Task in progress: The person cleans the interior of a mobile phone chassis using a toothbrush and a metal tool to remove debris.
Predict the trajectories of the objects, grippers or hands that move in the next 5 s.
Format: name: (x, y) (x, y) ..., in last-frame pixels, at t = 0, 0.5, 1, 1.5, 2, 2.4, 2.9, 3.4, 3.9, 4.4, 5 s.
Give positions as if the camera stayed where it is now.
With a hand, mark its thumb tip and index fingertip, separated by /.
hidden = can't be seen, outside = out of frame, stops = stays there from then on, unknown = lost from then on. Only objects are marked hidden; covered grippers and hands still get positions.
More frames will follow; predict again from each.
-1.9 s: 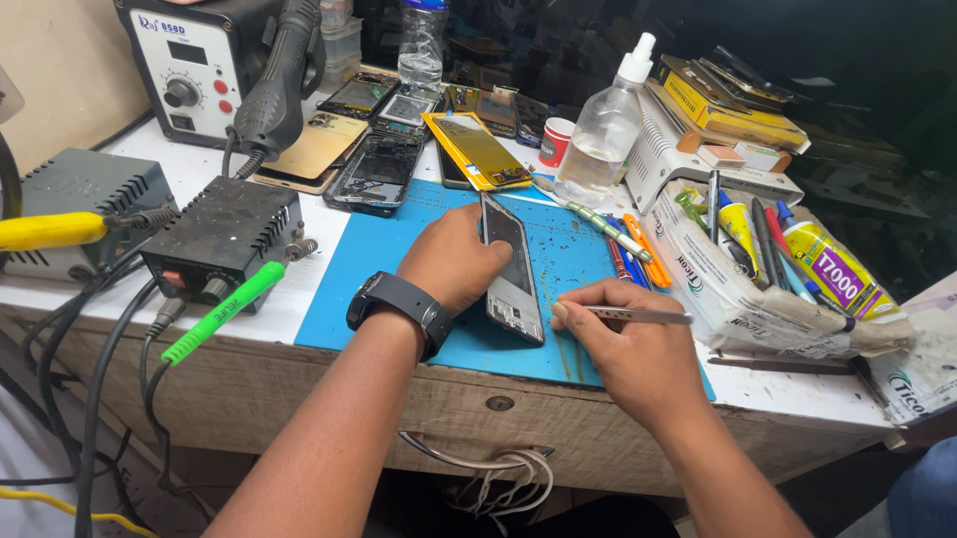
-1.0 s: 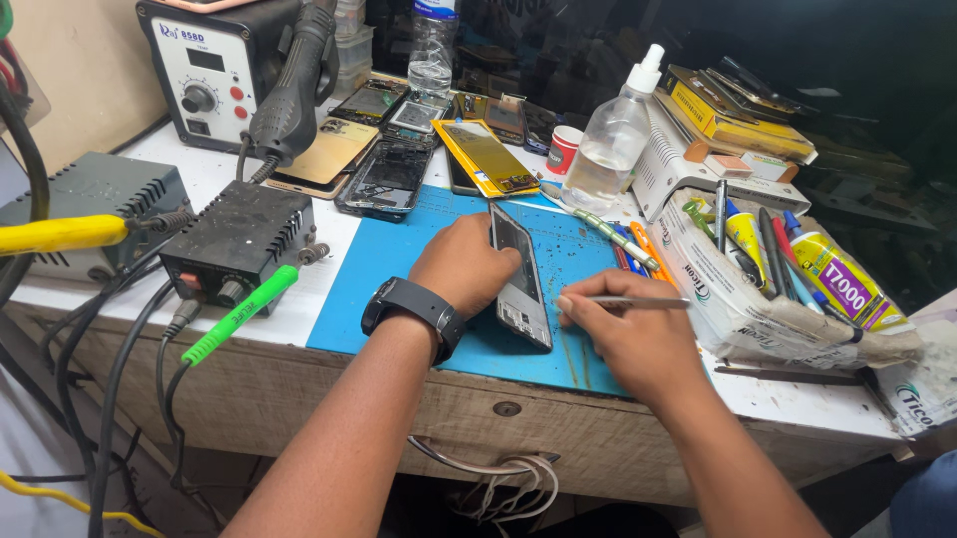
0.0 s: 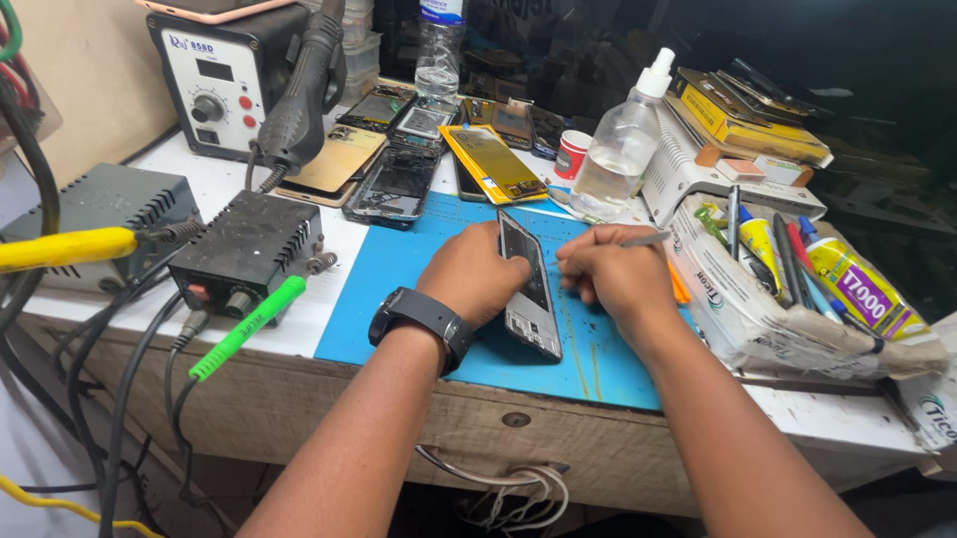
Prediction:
silver and black phone chassis: (529, 284) (531, 287) (535, 283) (543, 236) (540, 228) (527, 223) (525, 219) (526, 229) (525, 268) stops
metal tweezers: (616, 247) (633, 262) (728, 289) (684, 363) (655, 404) (648, 408) (536, 430) (659, 389) (665, 334) (647, 342) (645, 341)
left hand: (519, 262)/(513, 255) (522, 261)/(516, 251) (525, 265)/(522, 245) (538, 232)/(513, 147) (534, 223)/(504, 136) (520, 221)/(487, 140) (518, 215)/(479, 137) (519, 217)/(490, 140) (516, 248)/(514, 215) (516, 247)/(514, 222) (513, 250)/(511, 224)
right hand: (570, 261)/(565, 259) (583, 288)/(575, 288) (695, 270)/(667, 252) (626, 341)/(633, 306) (608, 344)/(614, 335) (587, 361)/(621, 335) (500, 399)/(510, 384) (614, 339)/(626, 319) (613, 327)/(616, 315) (596, 345)/(604, 345) (592, 339)/(596, 342)

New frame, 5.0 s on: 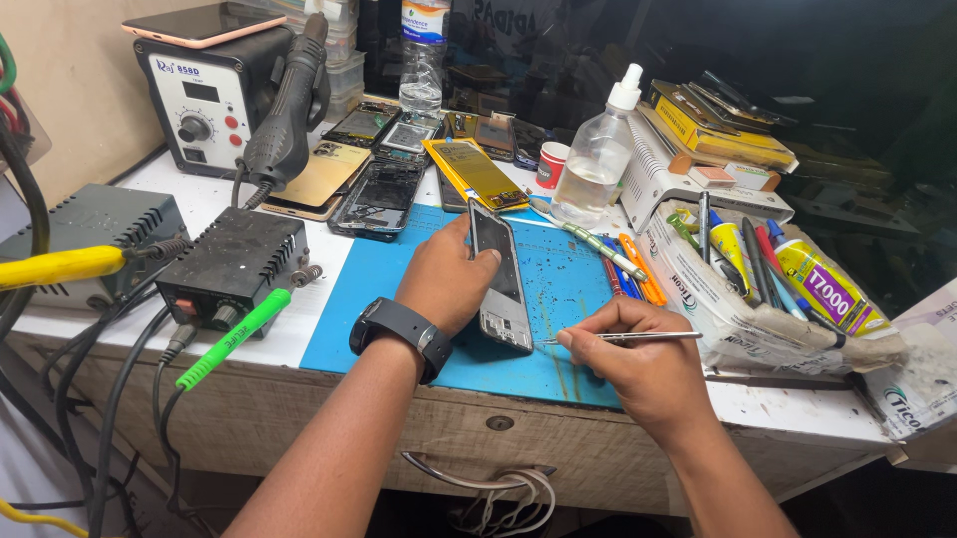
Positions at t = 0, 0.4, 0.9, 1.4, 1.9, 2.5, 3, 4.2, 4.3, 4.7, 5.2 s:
metal tweezers: (619, 338) (621, 342) (626, 344) (623, 347) (604, 336) (619, 329) (621, 337) (612, 321) (606, 320) stops
left hand: (492, 255)/(490, 231) (496, 260)/(490, 247) (494, 260)/(488, 249) stops
right hand: (569, 338)/(574, 340) (572, 337)/(577, 340) (570, 346)/(577, 350) (567, 345)/(576, 348) (555, 338)/(558, 332) (569, 335)/(569, 339) (573, 343)/(575, 348) (563, 330)/(564, 330) (562, 330)/(562, 325) (559, 324)/(557, 322) (546, 322)/(546, 312)

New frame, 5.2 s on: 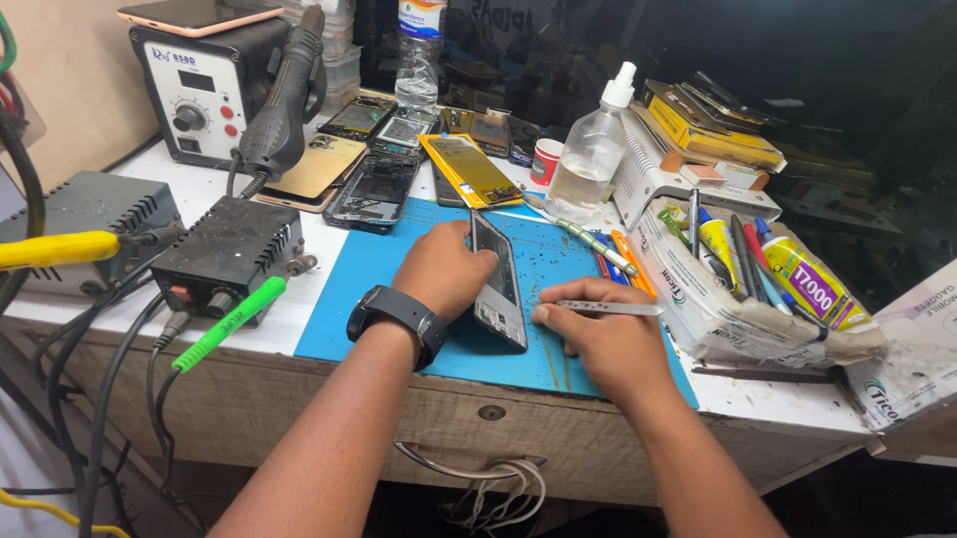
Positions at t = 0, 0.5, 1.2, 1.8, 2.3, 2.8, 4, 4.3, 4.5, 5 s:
metal tweezers: (597, 306) (595, 304) (619, 297) (612, 309) (612, 311) (606, 304) (579, 232) (577, 221) (578, 224) (603, 211)
right hand: (542, 314)/(541, 304) (549, 315)/(545, 308) (587, 292)/(598, 303) (574, 313)/(588, 321) (576, 312)/(590, 322) (567, 304)/(574, 308) (545, 236)/(549, 236) (542, 227)/(546, 226) (540, 225)/(541, 223) (580, 191)/(573, 178)

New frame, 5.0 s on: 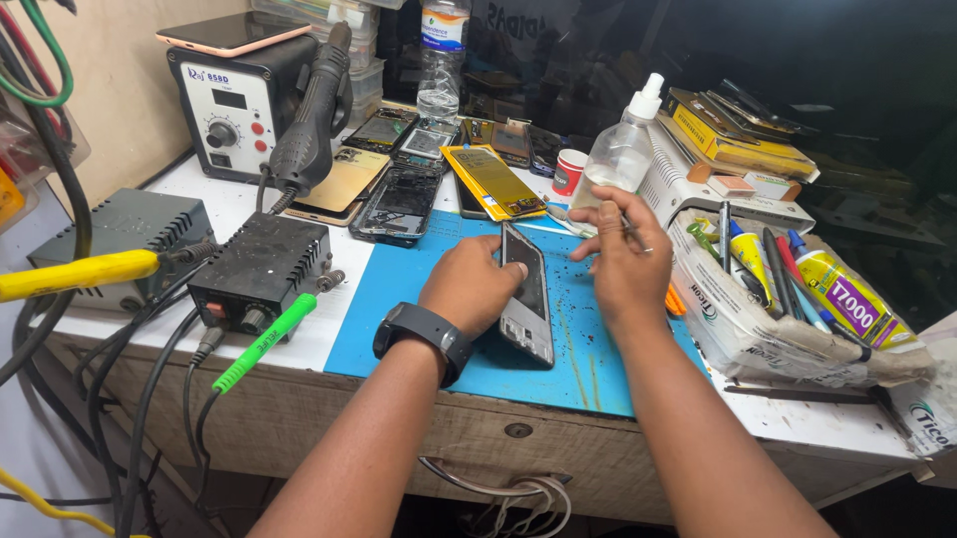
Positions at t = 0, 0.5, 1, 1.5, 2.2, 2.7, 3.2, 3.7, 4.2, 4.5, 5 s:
silver and black phone chassis: (526, 293) (543, 284) (493, 213) (501, 244) (501, 251) (502, 251) (501, 252) (498, 252) (501, 253) (502, 250) (541, 273)
metal tweezers: (625, 227) (618, 231) (613, 243) (632, 310) (629, 315) (623, 316) (624, 311) (622, 308) (646, 299) (644, 296) (632, 297)
left hand: (520, 271)/(519, 261) (519, 227)/(537, 230) (513, 233)/(515, 229) (511, 257)/(511, 247) (510, 263)/(507, 252) (510, 263)/(508, 251) (510, 265)/(509, 256) (509, 267)/(510, 260) (511, 265)/(511, 263) (506, 251)/(437, 180) (552, 274)/(554, 260)
right hand: (602, 207)/(594, 194) (583, 230)/(597, 210) (567, 230)/(577, 224) (700, 262)/(588, 265) (591, 311)/(595, 313) (586, 314)/(590, 314) (589, 304)/(593, 307) (589, 300)/(589, 301) (623, 282)/(618, 281) (621, 294)/(611, 271) (612, 299)/(599, 274)

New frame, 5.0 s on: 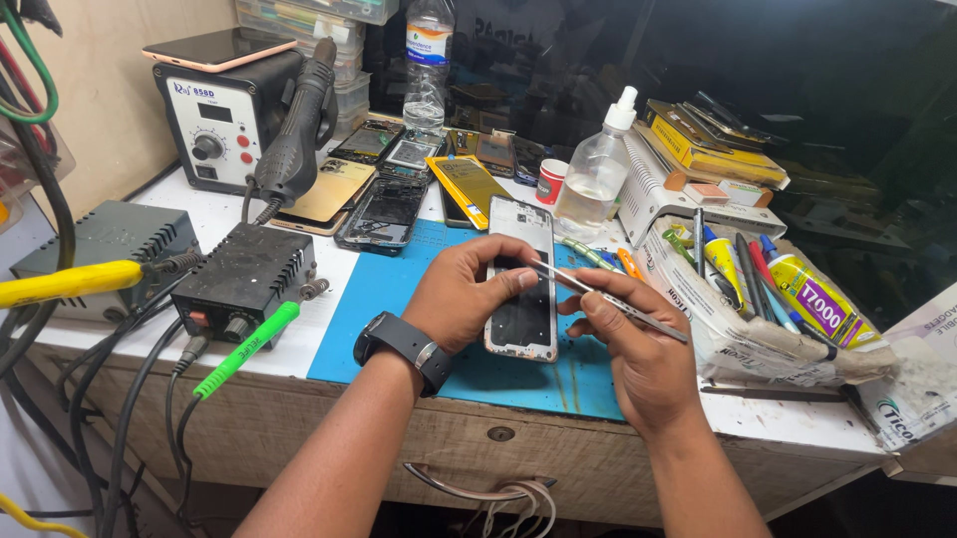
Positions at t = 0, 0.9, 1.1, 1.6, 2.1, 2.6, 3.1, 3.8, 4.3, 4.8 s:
silver and black phone chassis: (522, 278) (534, 291) (566, 280) (548, 281) (495, 263) stops
metal tweezers: (610, 300) (612, 302) (642, 298) (631, 303) (613, 309) (605, 323) (597, 334) (604, 336) (603, 325) (599, 320)
left hand: (532, 279)/(534, 265) (541, 278)/(539, 284) (526, 259)/(538, 263) (536, 288)/(532, 252) (492, 257)/(481, 228) (492, 258)/(486, 232) stops
right hand: (590, 302)/(578, 278) (557, 319)/(584, 303) (592, 305)/(627, 298) (576, 311)/(609, 308) (684, 283)/(588, 274) (572, 332)/(576, 324) (565, 341)/(569, 337) (572, 339)/(575, 334) (570, 333)/(572, 325) (568, 327)/(571, 318)

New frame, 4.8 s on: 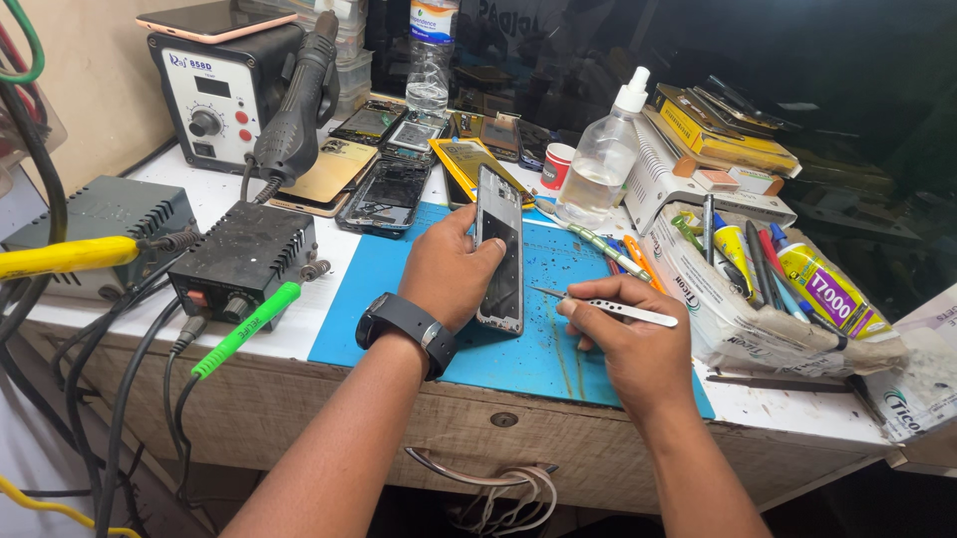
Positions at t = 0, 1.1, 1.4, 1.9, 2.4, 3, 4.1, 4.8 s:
metal tweezers: (604, 305) (605, 316) (603, 313) (587, 301) (580, 220) (579, 189) (568, 238) (612, 305)
right hand: (573, 311)/(576, 302) (574, 311)/(573, 317) (566, 310)/(567, 309) (554, 294)/(552, 291) (552, 214)/(548, 213) (542, 180)/(540, 181) (533, 242)/(527, 241) (586, 340)/(605, 283)

